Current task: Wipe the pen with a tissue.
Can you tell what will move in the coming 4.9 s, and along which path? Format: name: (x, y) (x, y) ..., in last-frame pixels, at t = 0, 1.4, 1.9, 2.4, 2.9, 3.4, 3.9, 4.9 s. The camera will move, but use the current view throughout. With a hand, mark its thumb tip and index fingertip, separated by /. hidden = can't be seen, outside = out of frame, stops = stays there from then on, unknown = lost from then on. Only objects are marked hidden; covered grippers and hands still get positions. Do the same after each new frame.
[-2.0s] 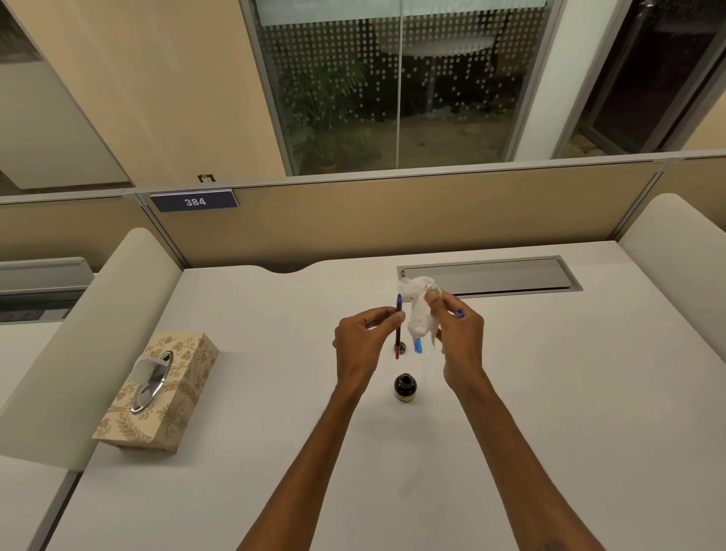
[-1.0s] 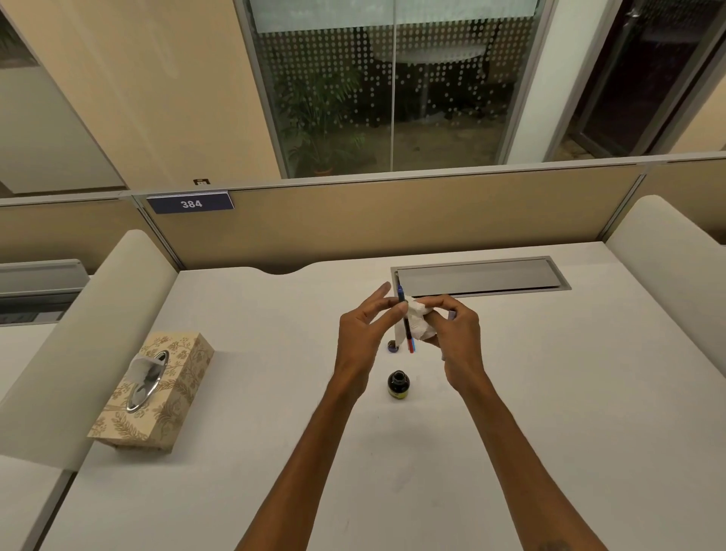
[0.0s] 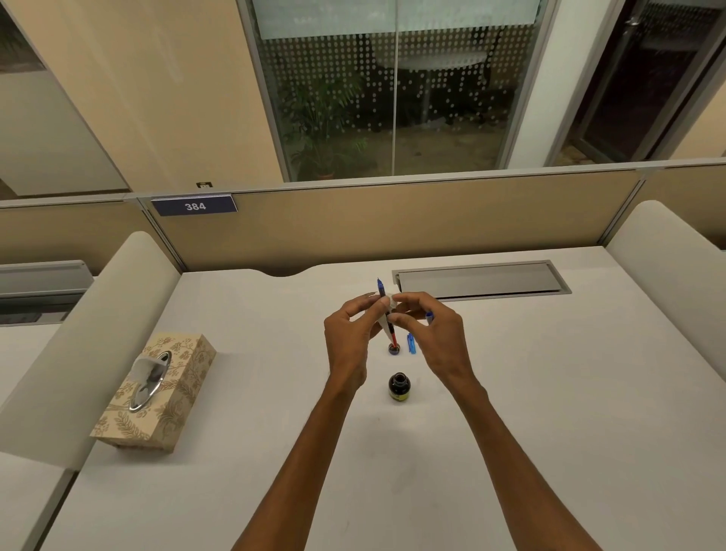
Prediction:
crumpled white tissue: (386, 316) (374, 300) (374, 300) (370, 301) (367, 310) (367, 311) (358, 308) (353, 306)
translucent pen barrel: (430, 318) hidden (415, 321) (415, 317) (415, 313) (409, 322) (427, 319) (433, 317)
left hand: (385, 301)/(379, 295) (375, 301)/(365, 286) (371, 305)/(370, 291) (365, 302)/(360, 289) (371, 307)/(364, 295) (370, 308)/(363, 297) (358, 305)/(351, 295) (348, 302)/(351, 285)
right hand: (391, 316)/(395, 298) (394, 310)/(399, 302) (391, 308)/(393, 301) (390, 311)/(392, 295) (387, 308)/(387, 301) (386, 310)/(385, 309) (398, 312)/(395, 309) (391, 312)/(393, 301)

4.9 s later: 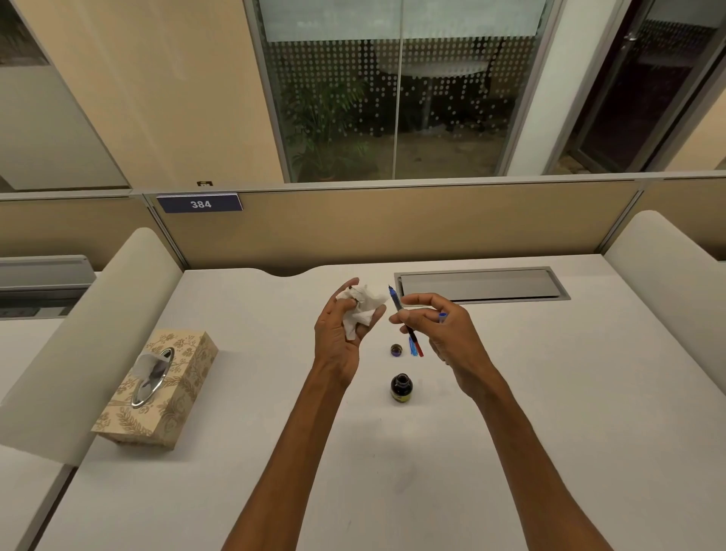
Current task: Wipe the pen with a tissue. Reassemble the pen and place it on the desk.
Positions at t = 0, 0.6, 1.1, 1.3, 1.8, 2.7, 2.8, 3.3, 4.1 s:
crumpled white tissue: (362, 306) (364, 329) (375, 342) (378, 345) (366, 341) (360, 335) (360, 334) (369, 340) (370, 338)
blue pen nib section with ink converter: (400, 311) (403, 312) (400, 312) (395, 316) (377, 315) (368, 307) (368, 307) (374, 311) (367, 308)
translucent pen barrel: (442, 317) (443, 319) (440, 316) (435, 318) (444, 352) (421, 325) (422, 326) (418, 327) (403, 315)
left hand: (357, 301)/(360, 285) (346, 304)/(367, 314) (379, 318)/(387, 308) (391, 315)/(395, 309) (372, 309)/(376, 303) (359, 301)/(364, 298) (359, 300)/(364, 298) (367, 308)/(372, 304) (367, 309)/(371, 305)
right hand: (401, 311)/(403, 301) (400, 315)/(404, 305) (396, 316)/(407, 298) (393, 321)/(404, 299) (434, 326)/(434, 317) (415, 327)/(417, 322) (416, 327)/(415, 320) (410, 329)/(404, 318) (428, 322)/(425, 311)

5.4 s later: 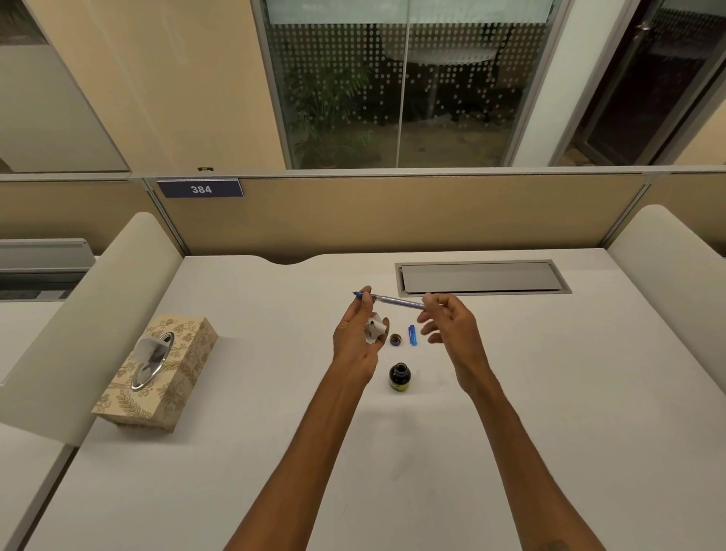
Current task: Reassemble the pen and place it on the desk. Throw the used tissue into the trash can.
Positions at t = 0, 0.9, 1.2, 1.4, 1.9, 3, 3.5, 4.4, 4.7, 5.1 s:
crumpled white tissue: (375, 328) (382, 331) (377, 328) (382, 329) (379, 330) (391, 332) (394, 335) (379, 359) stops
blue pen nib section with ink converter: (369, 295) (376, 298) (371, 296) (375, 296) (372, 297) (388, 300) (397, 299) (418, 359) stops
translucent pen barrel: (403, 302) (409, 306) (405, 302) (408, 303) (404, 305) (411, 316) (412, 318) (423, 376) (420, 377) (421, 385)
left hand: (370, 299)/(375, 294) (377, 300)/(382, 296) (374, 297)/(377, 293) (377, 298)/(381, 294) (374, 300)/(378, 297) (390, 302)/(394, 301) (396, 307)/(395, 305) (377, 345)/(377, 332) (376, 344)/(378, 330) (378, 340)/(382, 327)
right hand: (429, 298)/(421, 307) (434, 297)/(425, 323) (428, 306)/(425, 305) (434, 301)/(424, 316) (429, 311)/(425, 312) (417, 320)/(417, 311) (419, 329)/(418, 321) (424, 384)/(424, 384) (422, 386)/(422, 388) (423, 380)/(428, 383)

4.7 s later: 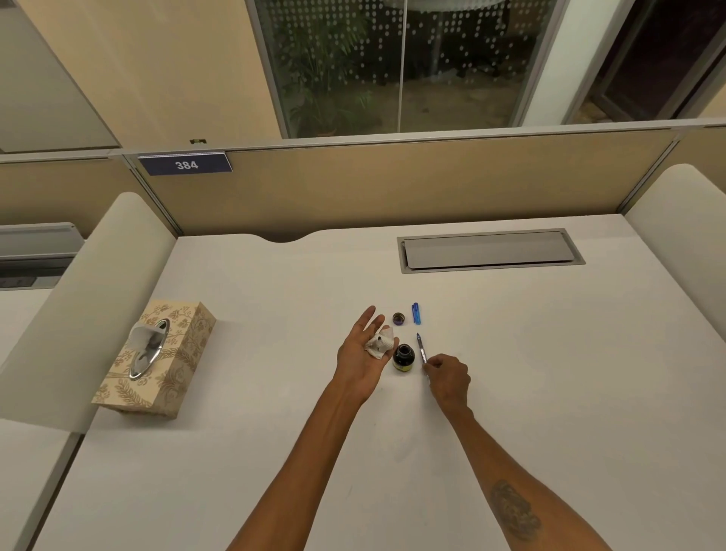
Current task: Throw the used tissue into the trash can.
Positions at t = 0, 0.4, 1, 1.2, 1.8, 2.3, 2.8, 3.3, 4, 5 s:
crumpled white tissue: (380, 342) (384, 340) (382, 332) (378, 332) (352, 338) (352, 345) (370, 341) (402, 378) (254, 490) outside
translucent pen barrel: (424, 358) (425, 366) (427, 373) stops
left hand: (377, 327)/(379, 313) (379, 324)/(383, 309) (372, 315)/(376, 300) (367, 315)/(371, 300) (339, 317)/(359, 303) (322, 325)/(344, 309) (358, 331)/(384, 320) (390, 373)/(408, 353) (247, 507)/(262, 481) outside
right hand: (427, 366)/(426, 369) (427, 361)/(433, 363) (396, 327)/(389, 319) (389, 328)/(383, 320) (356, 345)/(361, 336) (351, 350)/(358, 331) (371, 351)/(370, 337) (397, 381)/(398, 364) (252, 504)/(244, 482) outside

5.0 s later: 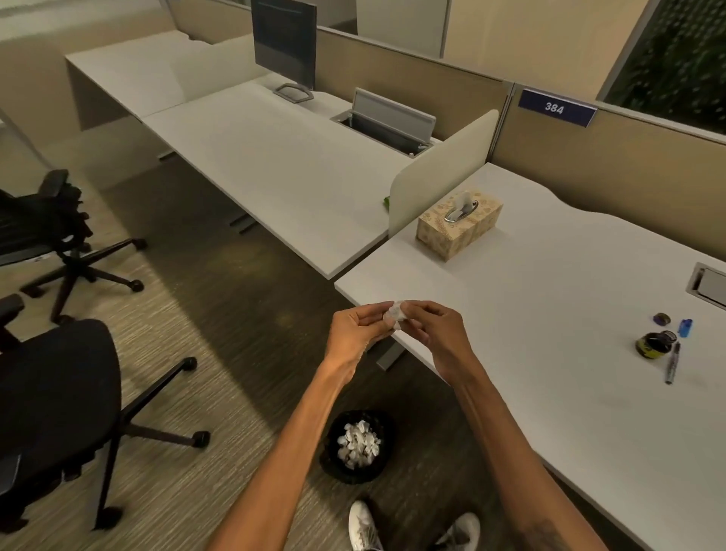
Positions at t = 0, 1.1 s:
crumpled white tissue: (394, 315) (359, 398)
left hand: (394, 325)/(391, 307) (328, 393)/(327, 390)
right hand: (404, 308)/(400, 305) (361, 396)/(360, 391)

